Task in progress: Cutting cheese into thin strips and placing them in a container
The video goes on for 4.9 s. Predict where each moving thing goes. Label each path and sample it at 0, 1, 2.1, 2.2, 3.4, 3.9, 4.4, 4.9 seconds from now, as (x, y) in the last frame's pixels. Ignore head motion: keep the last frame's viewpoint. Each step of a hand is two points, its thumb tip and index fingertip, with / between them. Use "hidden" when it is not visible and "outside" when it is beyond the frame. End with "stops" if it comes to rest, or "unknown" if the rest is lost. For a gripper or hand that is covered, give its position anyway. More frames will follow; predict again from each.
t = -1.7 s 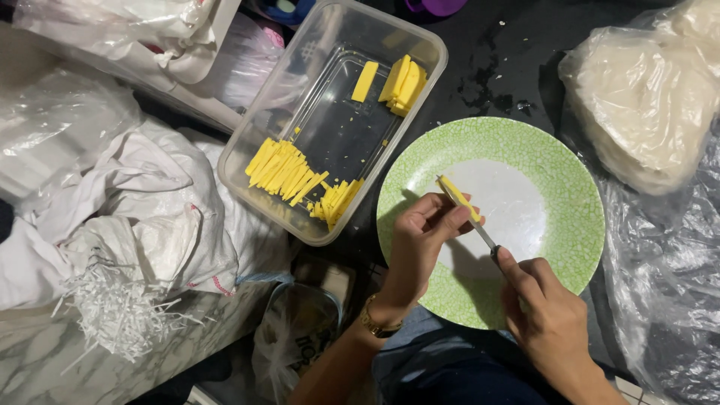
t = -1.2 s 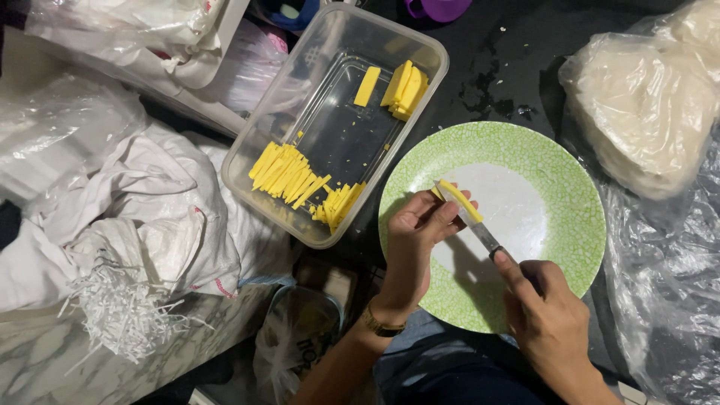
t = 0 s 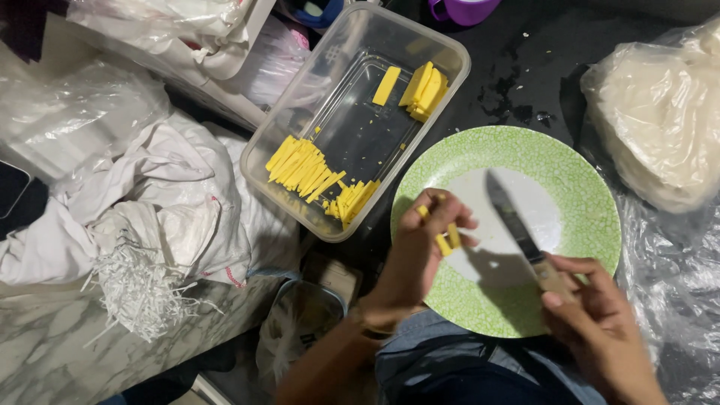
wooden-handled knife: (529, 247) (547, 240) (561, 234) (552, 238) (511, 242) stops
yellow cheese slice: (386, 85) (386, 85) (486, 201) (480, 200) (480, 204) (486, 201) stops
left hand: (459, 205)/(461, 212) (384, 92)/(373, 79) (475, 197)/(485, 191) (472, 209)/(481, 197) (441, 213)/(473, 180) (455, 205)/(477, 177) (444, 219)/(478, 176) (444, 218)/(476, 176)
right hand: (548, 301)/(548, 268) (565, 291)/(566, 258) (570, 281)/(578, 246) (562, 282)/(568, 248) (524, 276)/(522, 244) (525, 271)/(524, 240) (528, 276)/(522, 243) (526, 269)/(523, 240)

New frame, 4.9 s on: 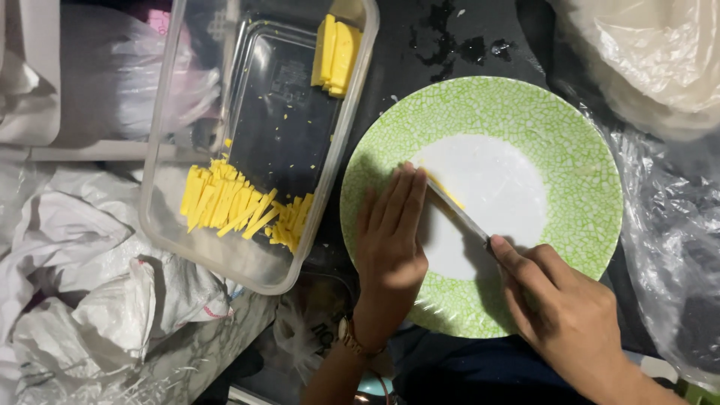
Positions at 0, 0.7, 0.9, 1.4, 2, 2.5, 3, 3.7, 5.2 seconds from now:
wooden-handled knife: (484, 236) (479, 236) (480, 236) (484, 234) (481, 235) (507, 245) (520, 248) (516, 230) (470, 244)
yellow cheese slice: (446, 194) (442, 197) (442, 198) (443, 198) (441, 199) (466, 208) (487, 219) (430, 201) (434, 203)
left hand: (399, 228)/(422, 174) (405, 211)/(419, 173) (396, 212)/(418, 172) (391, 211)/(418, 166) (414, 238)/(427, 196) (436, 231)/(457, 194) (459, 213)/(463, 218) (212, 235)/(208, 213) (391, 213)/(410, 179)
right hand: (506, 273)/(496, 240) (503, 272)/(495, 239) (501, 270)/(493, 237) (507, 275)/(497, 233) (507, 271)/(494, 241) (532, 272)/(520, 264) (554, 273)/(536, 265) (546, 287)/(541, 249) (490, 281)/(484, 245)

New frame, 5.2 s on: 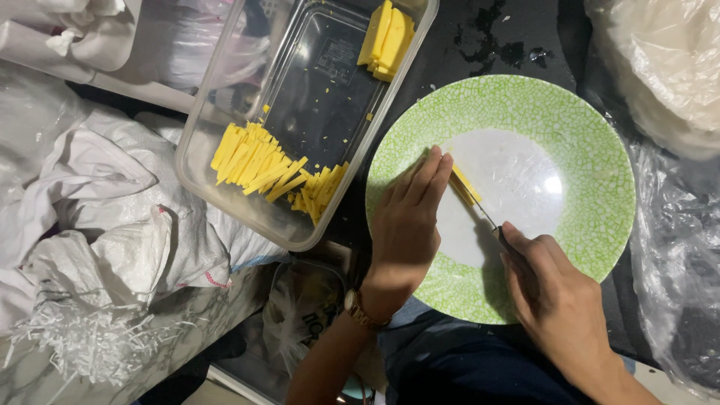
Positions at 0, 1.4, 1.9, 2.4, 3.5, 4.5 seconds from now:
left hand: (422, 190)/(448, 157) (458, 201)/(453, 208) (442, 211)/(438, 174) (413, 203)/(446, 161) (411, 193)/(450, 162) (415, 196)/(446, 159)
right hand: (509, 264)/(508, 229) (503, 266)/(504, 237) (503, 265)/(503, 228) (496, 272)/(498, 229) (510, 258)/(508, 223) (506, 259)/(502, 223)

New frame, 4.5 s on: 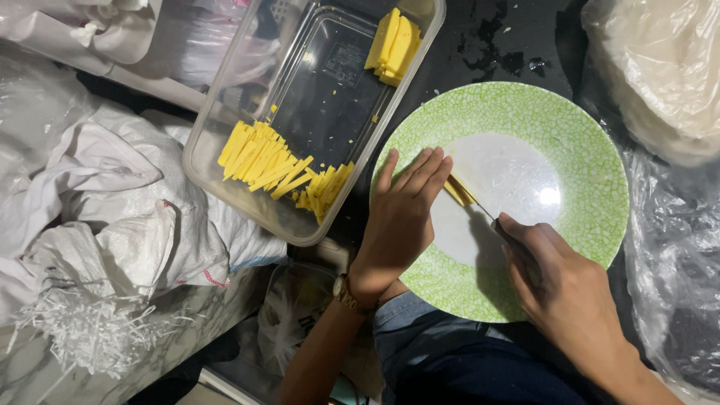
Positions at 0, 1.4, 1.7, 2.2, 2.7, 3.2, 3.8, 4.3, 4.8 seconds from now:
wooden-handled knife: (494, 222) (498, 233) (501, 234) (497, 234) (513, 232) (502, 235) (503, 231) (564, 204) (531, 215)
thin yellow cheese strips: hidden hidden hidden hidden (455, 201) (434, 226) (437, 219) (301, 152) hidden
left hand: (419, 196)/(451, 160) (469, 207)/(466, 184) (474, 209)/(471, 189) (463, 204)/(456, 183) (445, 192)/(456, 182) (453, 199)/(450, 191) (455, 189)/(447, 190) (327, 142)/(327, 141) (285, 172)/(305, 144)
right hand: (507, 257)/(504, 223) (524, 263)/(518, 244) (525, 268)/(520, 246) (528, 263)/(516, 244) (529, 275)/(533, 239) (528, 282)/(519, 247) (526, 275)/(516, 240) (584, 258)/(587, 224) (547, 260)/(547, 225)

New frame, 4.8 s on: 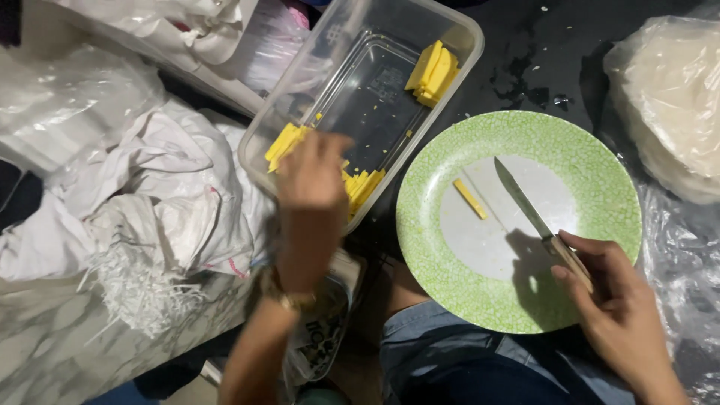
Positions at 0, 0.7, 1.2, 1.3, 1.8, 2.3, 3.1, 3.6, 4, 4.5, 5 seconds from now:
wooden-handled knife: (544, 232) (536, 233) (534, 235) (533, 235) (531, 235) (513, 242) (504, 240) (505, 236) (518, 239) (502, 249) (503, 245)
yellow cheese slice: (469, 199) (469, 199) (469, 199) (469, 199) (469, 199) (478, 212) (473, 208) (473, 208) (482, 189) (469, 200) (473, 202)
left hand: (330, 166)/(350, 144) (335, 161)/(304, 163) (319, 175)/(306, 162) (303, 171)/(305, 150) (332, 176)/(324, 155) (448, 215)/(475, 187) (428, 211)/(464, 181) (429, 211)/(463, 181) (455, 203)/(447, 175) (476, 207)/(479, 199) (473, 207)/(470, 173)
right hand: (557, 274)/(560, 243) (549, 273)/(555, 243) (549, 275)/(552, 243) (547, 274)/(551, 243) (546, 276)/(548, 246) (525, 278)/(525, 245) (516, 275)/(515, 243) (517, 272)/(515, 238) (529, 279)/(531, 244) (522, 284)/(518, 256) (526, 279)/(518, 257)

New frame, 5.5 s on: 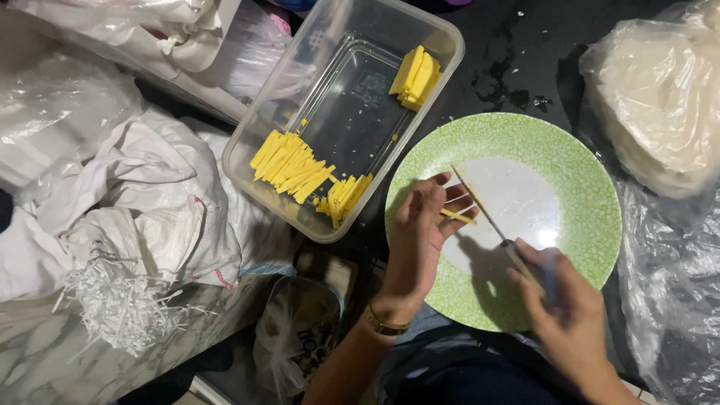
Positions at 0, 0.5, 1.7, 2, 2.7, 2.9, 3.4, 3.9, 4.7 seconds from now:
wooden-handled knife: (503, 237) (494, 241) (572, 220) (550, 222) (545, 239) (548, 240) (570, 228) stops
yellow cheese slice: (457, 215) (446, 230) (322, 147) hidden hidden hidden hidden hidden hidden
yellow cheese slice: hidden hidden (399, 75) (399, 75) (398, 64) (379, 58) (474, 174) (480, 192) (470, 189)
left hand: (440, 189)/(450, 178) (458, 202)/(457, 198) (326, 152)/(327, 154) (322, 135)/(326, 96) (390, 64)/(399, 48) (365, 54)/(368, 32) (469, 184)/(470, 162) (463, 196)/(468, 174) (468, 200)/(492, 172)
right hand: (521, 279)/(520, 248) (521, 284)/(511, 255) (589, 275)/(591, 240) (573, 272)/(571, 240) (569, 287)/(565, 257) (572, 288)/(570, 258) (583, 276)/(587, 243) stops

